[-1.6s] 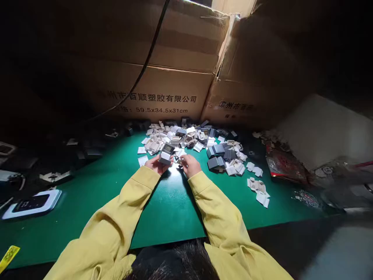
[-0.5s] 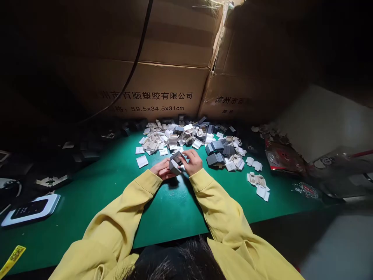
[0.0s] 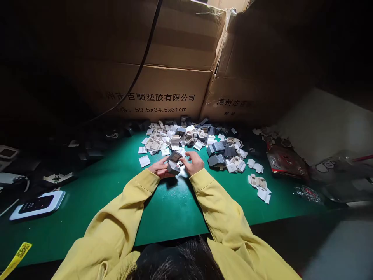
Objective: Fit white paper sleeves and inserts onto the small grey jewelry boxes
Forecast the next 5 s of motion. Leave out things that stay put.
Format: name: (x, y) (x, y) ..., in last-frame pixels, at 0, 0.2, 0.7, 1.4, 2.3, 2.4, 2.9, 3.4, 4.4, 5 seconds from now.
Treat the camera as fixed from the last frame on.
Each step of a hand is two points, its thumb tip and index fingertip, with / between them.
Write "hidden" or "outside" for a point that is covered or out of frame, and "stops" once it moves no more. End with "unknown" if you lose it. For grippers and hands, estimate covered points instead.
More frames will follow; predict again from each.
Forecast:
small grey jewelry box: (174, 163) (158, 150) (148, 148) (169, 155) (167, 154) (167, 154) (167, 154) (162, 153) (170, 156) (175, 158)
left hand: (169, 165)/(174, 157) (155, 153)/(160, 147) (145, 150)/(150, 145) (164, 155)/(169, 151) (163, 155)/(171, 151) (163, 155)/(172, 152) (162, 154)/(168, 154) (158, 153)/(163, 150) (166, 157)/(171, 153) (174, 163)/(172, 151)
right hand: (181, 157)/(184, 156) (185, 152)/(188, 148) (174, 165)/(174, 163) (188, 144)/(191, 139) (188, 159)/(185, 152) (185, 160)/(180, 157) (180, 164)/(175, 159) (177, 169)/(176, 157) (179, 168)/(178, 160) (179, 159)/(181, 153)

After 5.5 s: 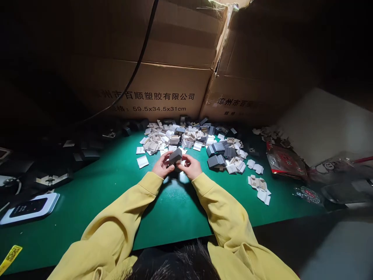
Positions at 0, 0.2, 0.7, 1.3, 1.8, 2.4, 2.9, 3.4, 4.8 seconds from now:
white folded paper insert: (182, 163) (183, 163) (180, 163) (172, 158) (181, 161) (181, 162) (183, 165) (181, 164) hidden
left hand: (176, 166)/(172, 152) (175, 167)/(172, 153) (174, 163)/(171, 152) (169, 159)/(170, 153) (172, 161)/(171, 151) stops
right hand: (176, 164)/(178, 157) (177, 164)/(178, 156) (176, 167)/(178, 164) (173, 168)/(171, 163) (175, 163)/(178, 159) (176, 164)/(176, 159) (175, 165)/(174, 163) stops

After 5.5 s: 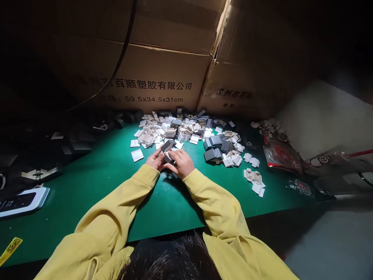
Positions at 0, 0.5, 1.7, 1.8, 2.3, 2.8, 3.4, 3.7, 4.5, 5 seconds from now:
small grey jewelry box: (168, 150) (167, 149) (169, 154) (170, 155) (172, 155) stops
left hand: (165, 152)/(165, 144) (164, 152)/(164, 145) (165, 152)/(170, 151) (166, 152)/(170, 152) (167, 152)/(172, 152) stops
right hand: (163, 164)/(166, 153) (165, 161)/(163, 155) (178, 150)/(178, 150) (176, 152)/(175, 152) (179, 153)/(175, 152) (176, 154)/(173, 152) (175, 152)/(173, 152) (182, 150)/(178, 150) (178, 153)/(176, 155) (178, 151)/(175, 152)

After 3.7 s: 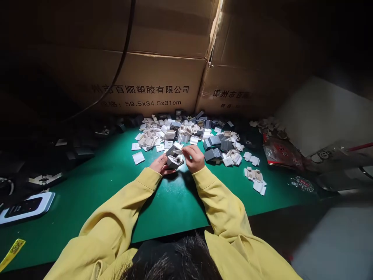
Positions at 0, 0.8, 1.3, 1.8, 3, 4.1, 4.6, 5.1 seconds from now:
small grey jewelry box: (173, 157) (173, 158) (174, 158) (173, 158) (175, 159) (225, 145) hidden hidden
left hand: (168, 155)/(172, 154) (169, 156)/(172, 155) (169, 157)/(174, 154) (170, 157)/(173, 152) (175, 164)/(177, 159) (222, 152)/(226, 141) (225, 133)/(230, 123) (171, 146)/(170, 150)
right hand: (182, 151)/(178, 152) (178, 154)/(176, 156) (178, 152)/(175, 153) (178, 152)/(177, 153) (171, 162)/(172, 157) (229, 149)/(228, 146) (232, 138)/(234, 133) (203, 149)/(205, 159)

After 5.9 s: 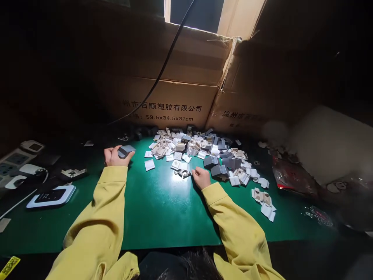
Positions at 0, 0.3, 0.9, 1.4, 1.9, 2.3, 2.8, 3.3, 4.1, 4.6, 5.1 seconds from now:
small grey jewelry box: (126, 151) (171, 164) (179, 166) (183, 166) (183, 168) (183, 167) (183, 167) (182, 167) (162, 156) (161, 157) (168, 161)
left hand: (134, 150)/(124, 148) (161, 157)/(173, 160) (172, 160)/(184, 164) (177, 162)/(186, 162) (177, 162)/(186, 164) (177, 162)/(186, 163) (176, 163)/(184, 166) unknown
right hand: (192, 169)/(197, 176) (190, 161)/(187, 161) (199, 159)/(198, 159) (182, 170)/(179, 173) (182, 172)/(179, 174) (183, 173)/(178, 174) (183, 167)/(182, 169) (180, 169)/(183, 172) (180, 168)/(179, 162) (193, 164)/(191, 160) (182, 163)/(180, 162)

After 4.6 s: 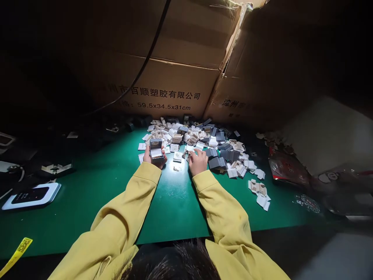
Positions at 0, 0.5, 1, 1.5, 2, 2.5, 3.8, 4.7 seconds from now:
small grey jewelry box: (156, 150) (163, 154) (170, 156) (174, 160) (177, 161) (179, 161) (165, 153) (168, 152)
white folded paper insert: (178, 157) (175, 155) (185, 154) (182, 160) (177, 163) (178, 164) hidden hidden
left hand: (148, 146)/(163, 146) (157, 147)/(170, 150) (163, 149)/(175, 150) (169, 153)/(179, 154) (173, 154)/(179, 155) (176, 155)/(182, 155) (169, 150)/(168, 151) (171, 150)/(172, 151)
right hand: (190, 157)/(187, 152) (178, 156)/(177, 155) (186, 153)/(187, 152) (185, 154)/(181, 151) (181, 156)/(176, 155) (183, 156)/(184, 151) (167, 169)/(169, 166) (192, 140)/(192, 138)

